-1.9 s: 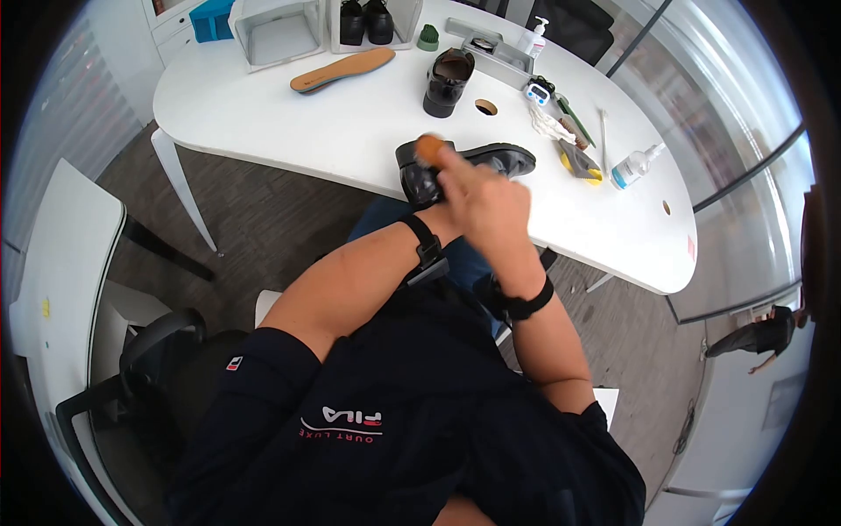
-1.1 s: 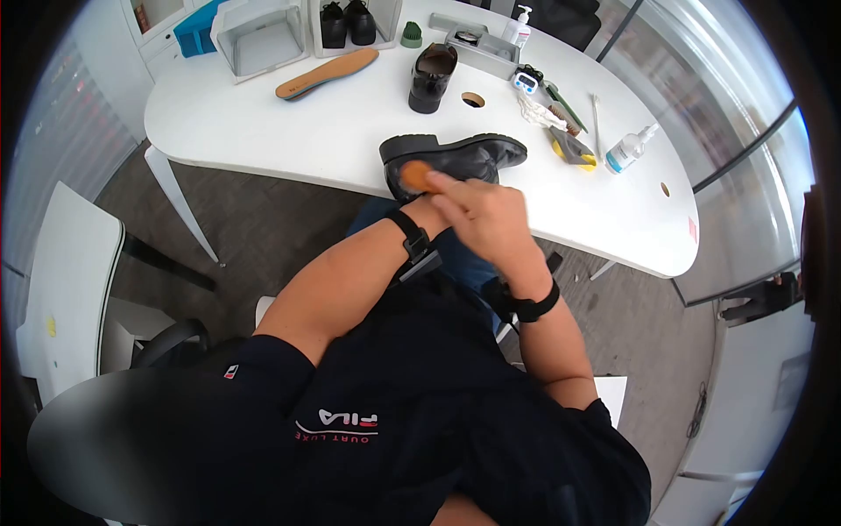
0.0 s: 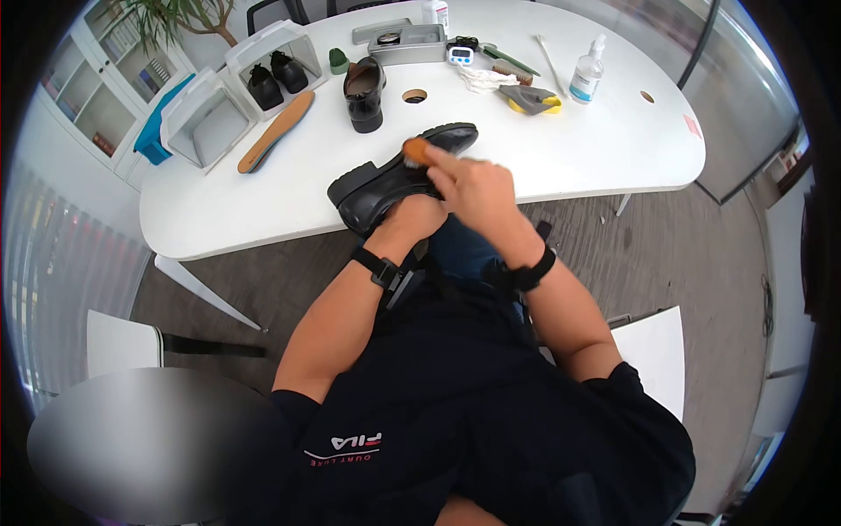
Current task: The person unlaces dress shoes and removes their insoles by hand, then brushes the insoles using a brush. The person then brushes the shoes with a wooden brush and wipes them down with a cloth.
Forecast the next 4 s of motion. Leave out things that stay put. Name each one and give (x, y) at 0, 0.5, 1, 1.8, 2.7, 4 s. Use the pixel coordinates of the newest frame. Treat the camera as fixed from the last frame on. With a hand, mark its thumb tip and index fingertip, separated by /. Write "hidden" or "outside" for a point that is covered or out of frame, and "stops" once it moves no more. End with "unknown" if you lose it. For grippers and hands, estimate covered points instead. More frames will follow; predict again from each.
black leather dress shoe: (392, 180) (390, 169) (391, 167) (386, 162) (369, 162) (374, 146)
wooden-handled shoe brush: (422, 154) (456, 125) (476, 124) (473, 122) (484, 120) (459, 89)
left hand: (445, 203)/(437, 190) (437, 180)/(425, 167) (437, 187)/(422, 171) (419, 192)/(398, 190) (296, 226)/(307, 157) (325, 164)/(346, 143)
right hand: (436, 173)/(432, 151) (462, 143)/(463, 126) (475, 139)/(480, 125) (476, 138)/(479, 123) (491, 172)/(486, 124) (470, 128)/(469, 88)

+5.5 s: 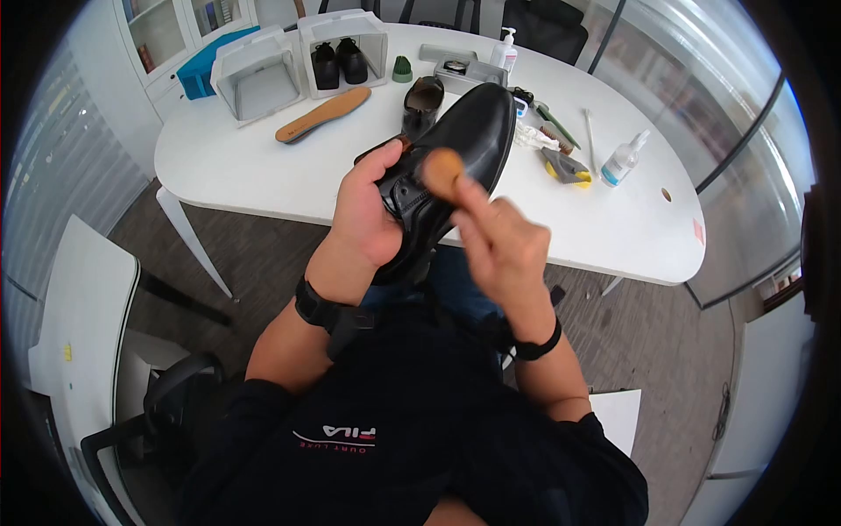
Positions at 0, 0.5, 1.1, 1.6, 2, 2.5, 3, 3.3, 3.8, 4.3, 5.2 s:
black leather dress shoe: (453, 155) (433, 155) (437, 152) (451, 171) (420, 154) (422, 153) (403, 147) (391, 139) (381, 134) (371, 97) (448, 194)
wooden-handled shoe brush: (449, 181) (450, 192) (489, 176) (487, 156) (423, 249) (441, 197) (442, 211) (404, 249) (406, 243) (428, 224) (561, 138)
left hand: (394, 144)/(416, 139) (382, 135)/(410, 131) (383, 159)/(422, 130) (418, 168)/(437, 151) (373, 121)/(407, 118) (384, 126)/(408, 116) (359, 123)/(390, 110) (339, 112)/(369, 92) (325, 107)/(353, 86) (301, 78)/(342, 51) (385, 204)/(441, 179)
right hand: (458, 218)/(463, 177) (452, 228)/(454, 192) (490, 208)/(501, 173) (485, 192)/(501, 156) (443, 279)/(435, 250) (448, 236)/(453, 204) (454, 238)/(456, 202) (427, 270)/(421, 246) (421, 266)/(420, 242) (448, 221)/(415, 207) (588, 151)/(546, 114)

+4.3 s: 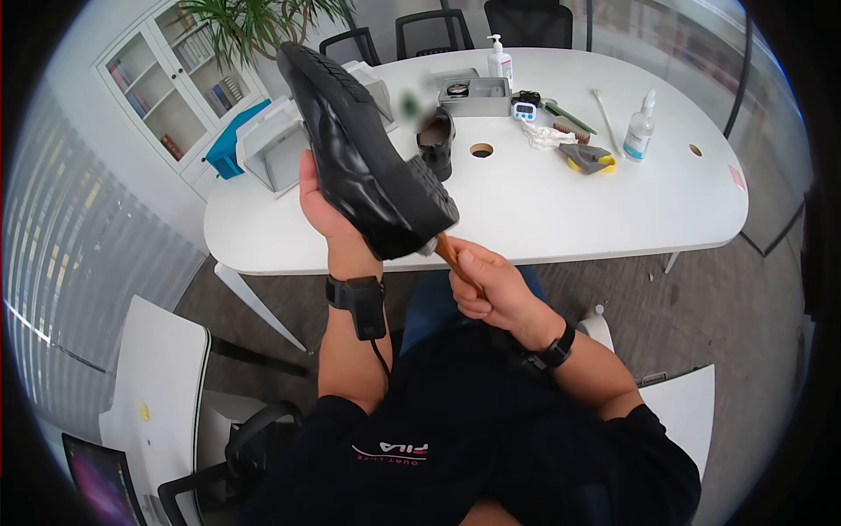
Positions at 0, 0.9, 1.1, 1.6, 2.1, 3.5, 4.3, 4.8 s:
black leather dress shoe: (365, 158) (457, 225) (461, 216) (469, 206) (476, 198) (437, 206) (441, 213) (439, 214)
wooden-handled shoe brush: (449, 255) (535, 144) (557, 150) (491, 198) (500, 177) (501, 178) (484, 177) (477, 169)
left hand: (303, 157)/(326, 127) (400, 249)/(448, 213) (430, 222)/(443, 203) (474, 185)/(479, 190) (469, 189)/(476, 182) (446, 213)/(455, 218) (464, 217)/(466, 210) (467, 213)/(468, 205)
right hand: (465, 249)/(436, 242) (564, 147)/(515, 125) (584, 183)/(544, 155) (497, 210)/(495, 194) (499, 195)/(500, 182) (506, 198)/(509, 182) (488, 193)/(491, 174) (480, 187)/(482, 169)

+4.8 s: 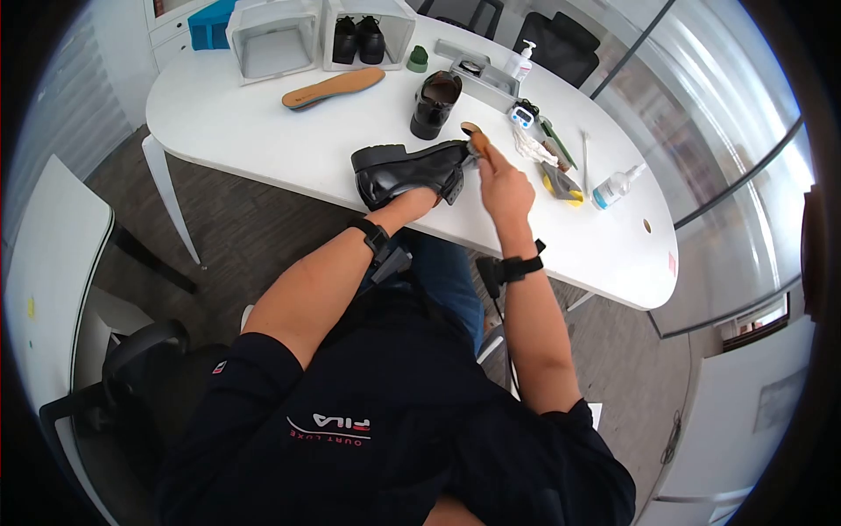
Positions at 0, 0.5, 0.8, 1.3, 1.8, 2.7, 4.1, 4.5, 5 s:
black leather dress shoe: (414, 170) (423, 163) (415, 171) (414, 166) (411, 169) (406, 154) (412, 148) (411, 147) (434, 124)
wooden-handled shoe brush: (481, 146) (374, 170) (454, 149) (350, 197) (453, 158) (475, 151) (447, 174) (452, 165) (479, 160)
left hand: (443, 181)/(446, 174) (432, 187)/(439, 178) (443, 176)/(450, 170) (419, 198)/(425, 192) (442, 183)/(446, 174) (416, 177)/(415, 176) (407, 162)/(414, 151) (405, 162)/(411, 149) (408, 124)/(419, 121)
right hand: (477, 163)/(484, 148) (385, 194)/(387, 168) (453, 164)/(460, 149) (365, 211)/(360, 195) (456, 177)/(461, 163) (480, 166)/(485, 157) (448, 186)/(449, 170) (447, 186)/(450, 171) (475, 177)/(485, 163)

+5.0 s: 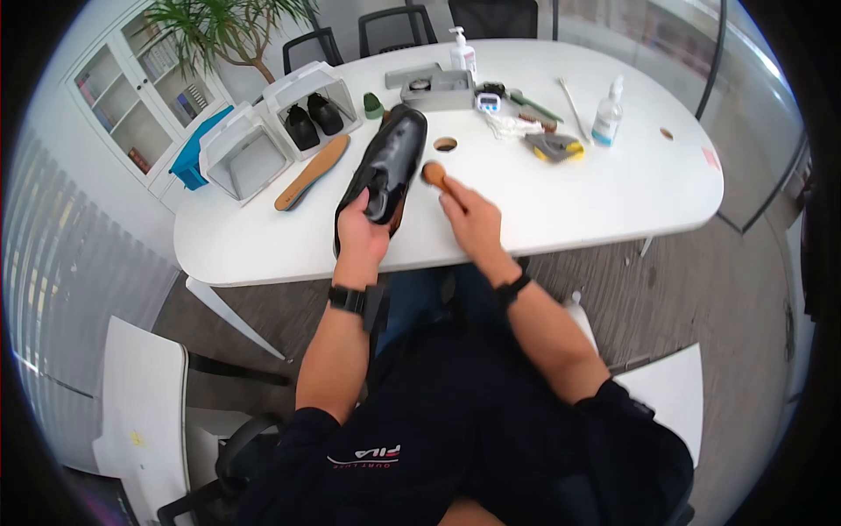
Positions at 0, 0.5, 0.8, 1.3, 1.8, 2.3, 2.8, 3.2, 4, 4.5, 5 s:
black leather dress shoe: (386, 171) (391, 186) (399, 205) (400, 209) (395, 191) (406, 200) (404, 182) (391, 185) (332, 163) (297, 170) (295, 173)
wooden-handled shoe brush: (440, 180) (432, 202) (438, 184) (460, 159) (465, 175) (475, 148) (409, 216) (425, 215) (415, 220) (409, 222) (395, 234)
left hand: (363, 185)/(374, 175) (354, 215)/(367, 194) (368, 226)/(382, 204) (369, 229)/(383, 209) (350, 217)/(368, 195) (354, 218)/(370, 193) (353, 214)/(365, 194) (344, 215)/(356, 195) (301, 200)/(329, 164) (292, 197)/(313, 159) (280, 204)/(299, 168)
right hand: (444, 198)/(448, 180) (445, 227)/(442, 201) (449, 213)/(446, 185) (470, 191)/(469, 161) (467, 210)/(478, 176) (471, 191)/(485, 150) (432, 241)/(426, 211) (446, 243)/(440, 213) (418, 250)/(425, 214) (419, 253)/(421, 221) (409, 265)/(405, 231)

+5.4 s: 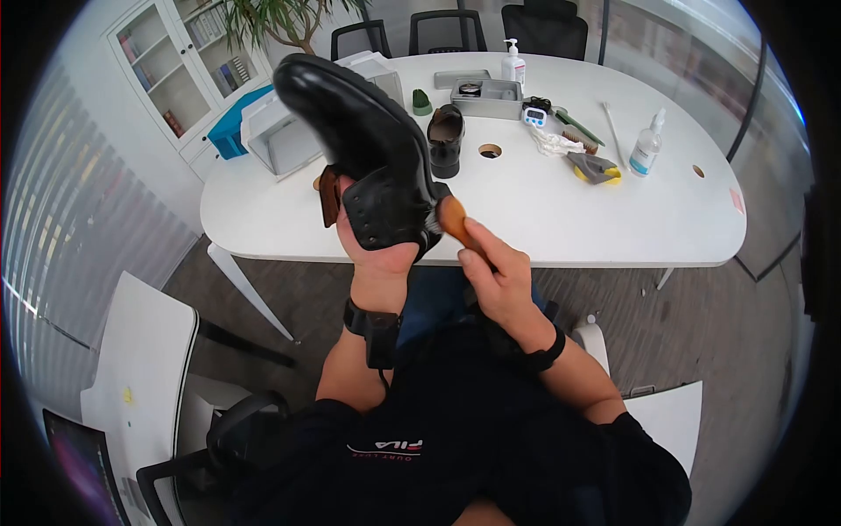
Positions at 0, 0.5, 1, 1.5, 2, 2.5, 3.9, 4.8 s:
black leather dress shoe: (368, 151) (414, 147) (379, 151) (333, 133) (343, 153) (339, 171) (469, 262) (425, 228)
wooden-handled shoe brush: (456, 224) (417, 217) (460, 190) (432, 224) (440, 256) (452, 246) (482, 203) (497, 196)
left hand: (345, 176)/(370, 146) (371, 183)/(400, 162) (347, 187)/(373, 159) (302, 155)/(333, 116) (339, 177)/(370, 141) (326, 189)/(362, 156) (448, 255)/(461, 229) (476, 240)/(472, 224)
right hand: (457, 256)/(462, 220) (437, 253)/(436, 213) (462, 224)/(470, 188) (449, 229)/(437, 216) (456, 240)/(431, 247) (467, 241)/(446, 246) (505, 210)/(487, 198) (511, 220)/(509, 192)

